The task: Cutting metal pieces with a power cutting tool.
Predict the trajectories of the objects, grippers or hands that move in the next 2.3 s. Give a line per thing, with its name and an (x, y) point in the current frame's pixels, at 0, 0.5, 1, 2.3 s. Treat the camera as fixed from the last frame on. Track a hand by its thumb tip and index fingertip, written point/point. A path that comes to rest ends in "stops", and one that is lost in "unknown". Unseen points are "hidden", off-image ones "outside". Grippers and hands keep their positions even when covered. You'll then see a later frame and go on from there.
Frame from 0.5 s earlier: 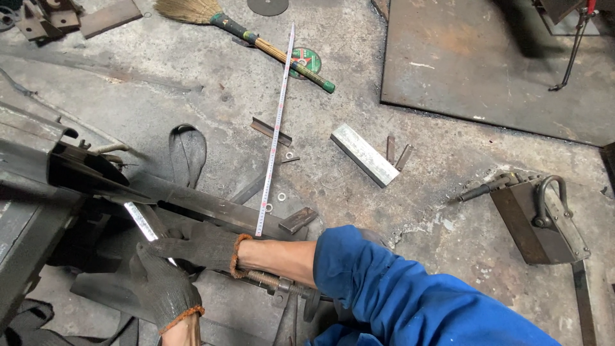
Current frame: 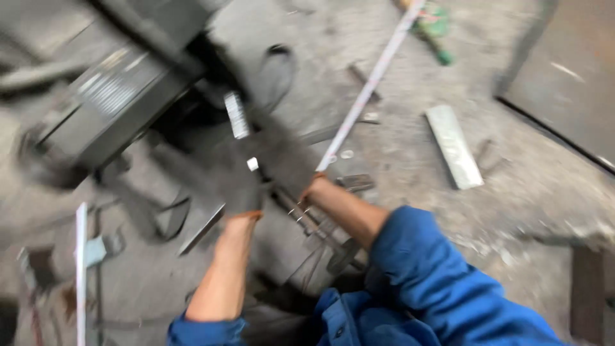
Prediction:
short shiny metal bar: (242, 132) (250, 135) (255, 140) (264, 149)
left hand: (241, 155)/(249, 154) (243, 148)/(248, 141) (249, 149)/(252, 140) (260, 160)/(258, 145)
right hand: (255, 148)/(254, 127) (249, 138)/(248, 143) (244, 133)/(250, 125) (260, 143)/(254, 148)

